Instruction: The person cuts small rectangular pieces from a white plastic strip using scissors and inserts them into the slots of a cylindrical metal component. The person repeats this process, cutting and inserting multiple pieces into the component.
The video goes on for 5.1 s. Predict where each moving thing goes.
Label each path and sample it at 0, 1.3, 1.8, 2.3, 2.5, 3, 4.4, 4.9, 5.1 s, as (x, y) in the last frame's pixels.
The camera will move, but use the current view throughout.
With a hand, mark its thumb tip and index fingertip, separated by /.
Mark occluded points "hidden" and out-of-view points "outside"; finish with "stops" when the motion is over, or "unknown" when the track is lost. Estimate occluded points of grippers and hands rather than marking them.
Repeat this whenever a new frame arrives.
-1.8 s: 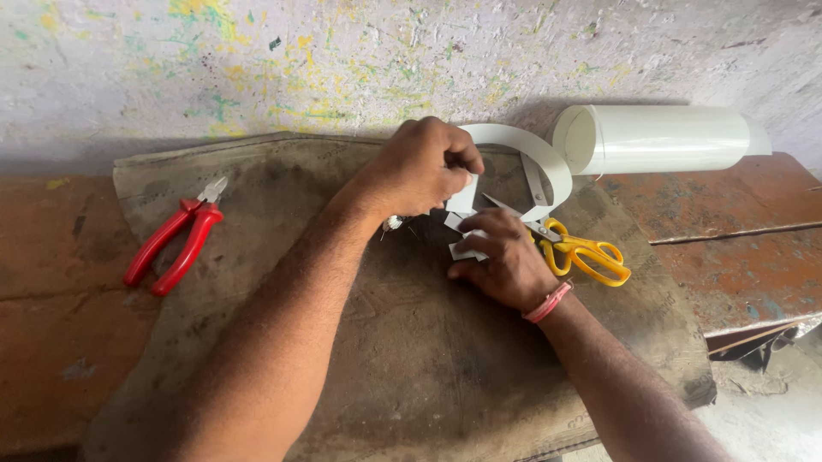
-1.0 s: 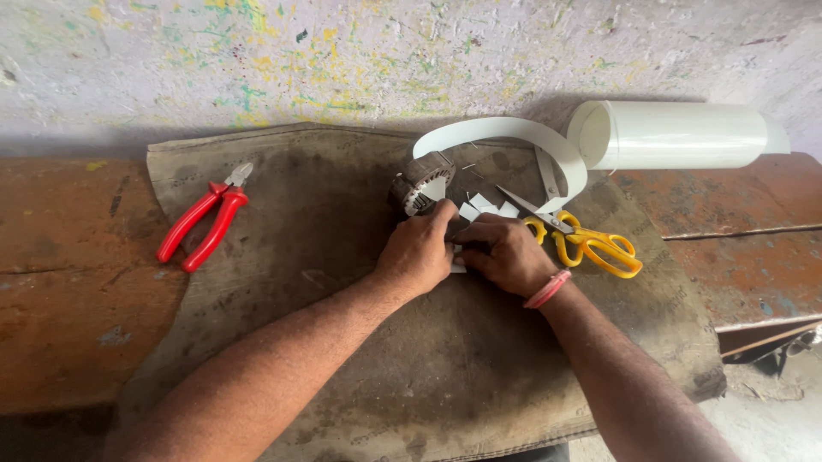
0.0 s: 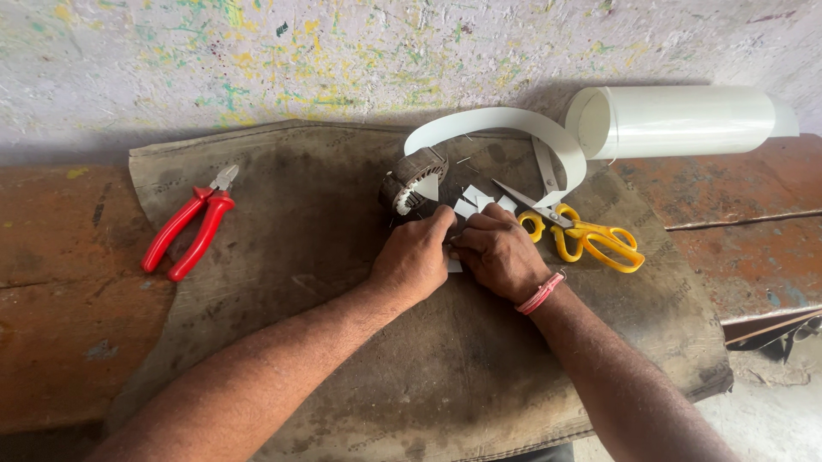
yellow-handled scissors with slim loops: (565, 223) (570, 231) (562, 233) (547, 276) (550, 286) (546, 287) (543, 272) (540, 279) (544, 279)
left hand: (441, 242)/(446, 227) (436, 261)/(446, 244) (452, 259)/(448, 230) (434, 254)/(430, 247) (439, 254)/(433, 243) (439, 263)/(424, 256) (434, 278)/(430, 276) (436, 277)/(433, 275) (444, 284)/(433, 278)
right hand: (457, 255)/(455, 247) (523, 207)/(526, 210) (532, 214)/(504, 198) (488, 259)/(488, 244) (480, 262)/(494, 264) (485, 259)/(493, 256) (471, 255)/(479, 252) (472, 249)/(483, 251) (477, 246)/(488, 247)

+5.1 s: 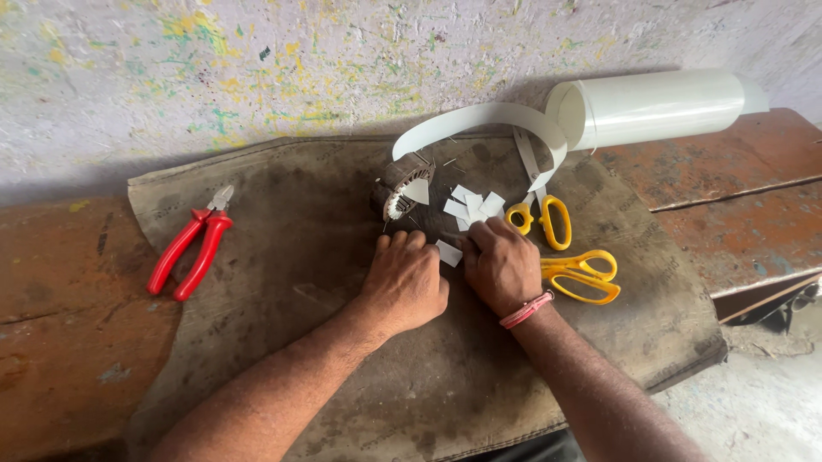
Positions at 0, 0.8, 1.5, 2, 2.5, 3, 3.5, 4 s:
small white plastic rectangle: (447, 253) (449, 252) (443, 252) (445, 250) (446, 251) (443, 250) (444, 249) (446, 273)
curled white plastic strip: (520, 115) (520, 115) (520, 115) (520, 115) (520, 115) (520, 115) (520, 115) (502, 112)
left hand: (434, 280)/(424, 275) (438, 256)/(425, 253) (417, 264)/(439, 227) (416, 263)/(430, 226) (417, 264)/(429, 234) (422, 254)/(428, 235) (433, 257)/(440, 242) (443, 259)/(447, 264)
right hand: (462, 240)/(473, 240) (467, 246)/(466, 242) (466, 259)/(448, 246) (471, 270)/(448, 251) (474, 279)/(449, 259) (473, 280)/(453, 264) (445, 142)/(444, 124) (360, 117)/(366, 138)

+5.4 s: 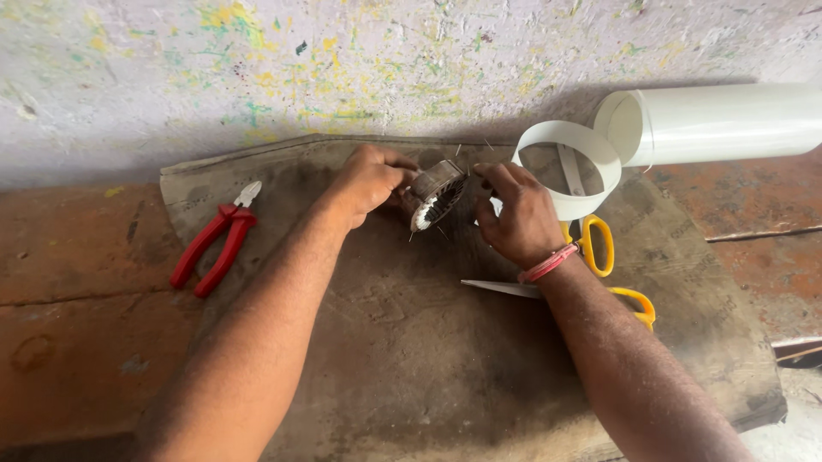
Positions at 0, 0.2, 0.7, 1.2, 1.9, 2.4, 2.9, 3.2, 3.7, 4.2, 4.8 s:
yellow-handled scissors with thick loops: (579, 203) (579, 203) (579, 203) (579, 203) (579, 203) (579, 203) (579, 203) (588, 205) (692, 292) (511, 250) (484, 253)
small white plastic rectangle: hidden (443, 203) (447, 209) (447, 210) (448, 208) (447, 206) (447, 208) (447, 206) (404, 124) (451, 162) (452, 153)
left hand: (413, 177)/(421, 173) (418, 184)/(427, 183) (425, 190)/(426, 193) (426, 195)/(428, 194) (428, 195)/(433, 188) (426, 194)/(434, 189) (422, 195)/(430, 192) (421, 189)/(425, 191) (404, 123)/(395, 93) (460, 162)/(459, 146) (460, 150)/(458, 141)
right hand: (482, 195)/(479, 167) (474, 206)/(474, 170) (468, 215)/(476, 170) (469, 219)/(475, 174) (605, 280)/(608, 280) (619, 324)/(606, 290) (569, 238)/(592, 235) (573, 232)/(598, 218) (711, 329)/(697, 297) (518, 329)/(521, 240) (505, 352)/(495, 253)

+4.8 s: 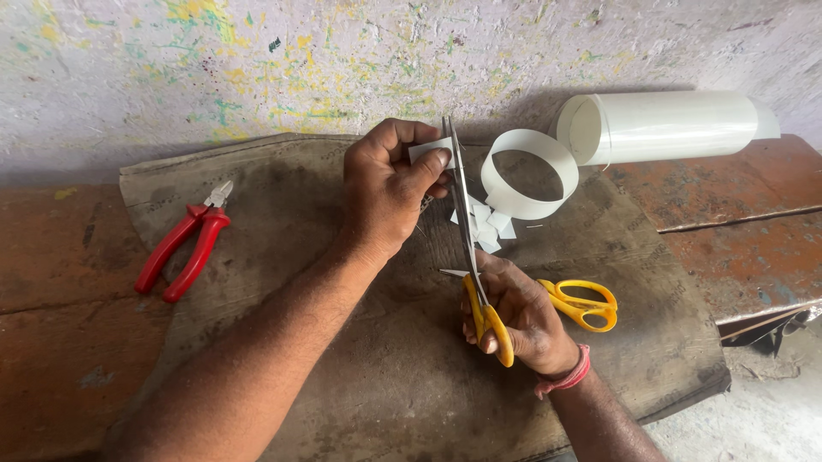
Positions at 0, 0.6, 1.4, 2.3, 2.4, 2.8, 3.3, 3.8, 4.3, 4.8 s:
yellow-handled scissors with slim loops: (529, 289) (529, 289) (529, 289) (529, 289) (529, 289) (529, 289) (540, 272) (546, 282) stops
yellow-handled scissors with thick loops: (469, 250) (469, 250) (468, 250) (553, 240) (602, 218) (622, 278) (614, 269) stops
small white plastic rectangle: (432, 154) (430, 155) (429, 154) (434, 168) (446, 192) (464, 269) (461, 284) (463, 286) stops
left hand: (439, 152)/(438, 143) (441, 152)/(437, 143) (439, 149)/(437, 144) (447, 168)/(431, 182) (470, 204)/(446, 208) (469, 260)/(466, 251) (453, 272)/(460, 274) (455, 275)/(456, 251) (451, 276)/(456, 245) (447, 277)/(455, 259)
right hand: (486, 346)/(472, 252) (480, 348)/(472, 259) (480, 344)/(472, 261) (559, 283)/(563, 233) (586, 269)/(597, 243) (621, 303)/(631, 302) (538, 267)/(544, 263) (471, 286)/(461, 259) (470, 285)/(456, 265) (473, 289)/(464, 283)

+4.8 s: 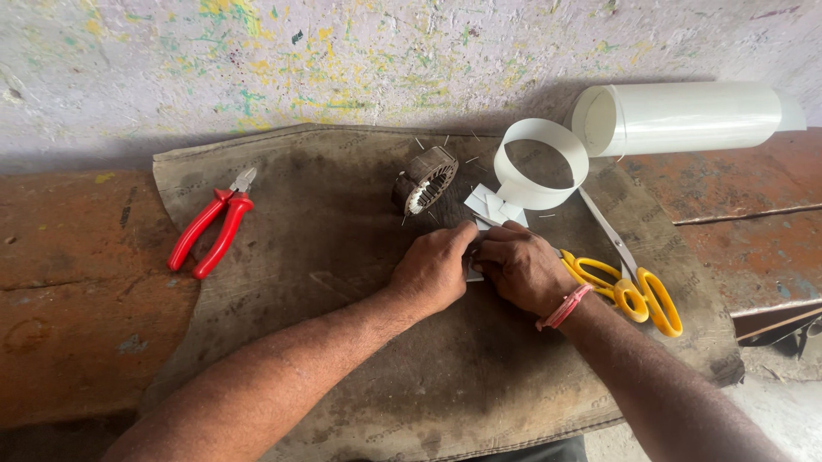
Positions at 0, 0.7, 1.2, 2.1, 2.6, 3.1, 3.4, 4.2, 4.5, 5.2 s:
yellow-handled scissors with slim loops: (550, 253) (552, 257) (558, 260) (581, 258) (565, 276) (563, 278) (563, 276) (559, 280) (554, 282) (554, 288)
small white plastic rectangle: (474, 271) (474, 273) (472, 271) (483, 262) (479, 263) (481, 263) (481, 259) stops
left hand: (459, 256)/(466, 238) (460, 257)/(469, 238) (454, 267)/(467, 254) (490, 272)/(474, 211) (468, 284)/(467, 220) (470, 282)/(465, 224) (467, 280)/(463, 219) (462, 271)/(491, 213) (464, 263)/(486, 207) (457, 268)/(479, 213)
right hand: (483, 268)/(475, 262) (483, 270)/(476, 263) (505, 277)/(481, 263) (540, 234)/(527, 232) (497, 257)/(501, 254) (495, 260)/(505, 260) (497, 251)/(508, 253) (506, 276)/(486, 248) (506, 274)/(489, 253) (505, 290)/(485, 271)

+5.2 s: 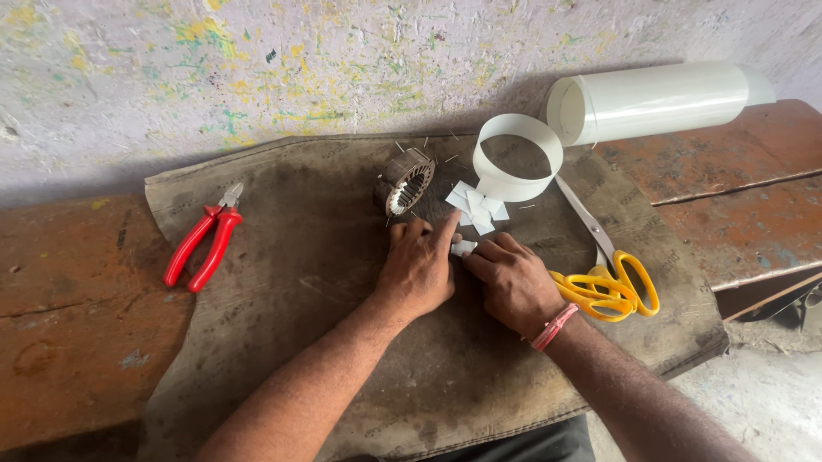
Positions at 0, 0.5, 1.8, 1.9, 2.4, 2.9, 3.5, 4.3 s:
yellow-handled scissors with slim loops: (534, 276) (511, 278) (506, 281) stops
yellow-handled scissors with thick loops: (601, 236) (601, 236) (532, 207) (513, 192) (464, 193) stops
small white plastic rectangle: (464, 248) (460, 245) (466, 175) (457, 140) (434, 105) (439, 112) stops
left hand: (441, 263)/(455, 209) (455, 246)/(467, 207) (469, 181)/(468, 181) (459, 136)/(458, 133) (438, 105)/(438, 94) (442, 116)/(440, 106) (443, 122)/(441, 108) (441, 123)/(439, 111)
right hand: (487, 281)/(466, 263) (474, 306)/(458, 300) (556, 262)/(551, 198) (524, 249)/(515, 187) (482, 255)/(466, 197) (478, 260)/(467, 193) (474, 262)/(468, 194) (482, 258)/(468, 197)

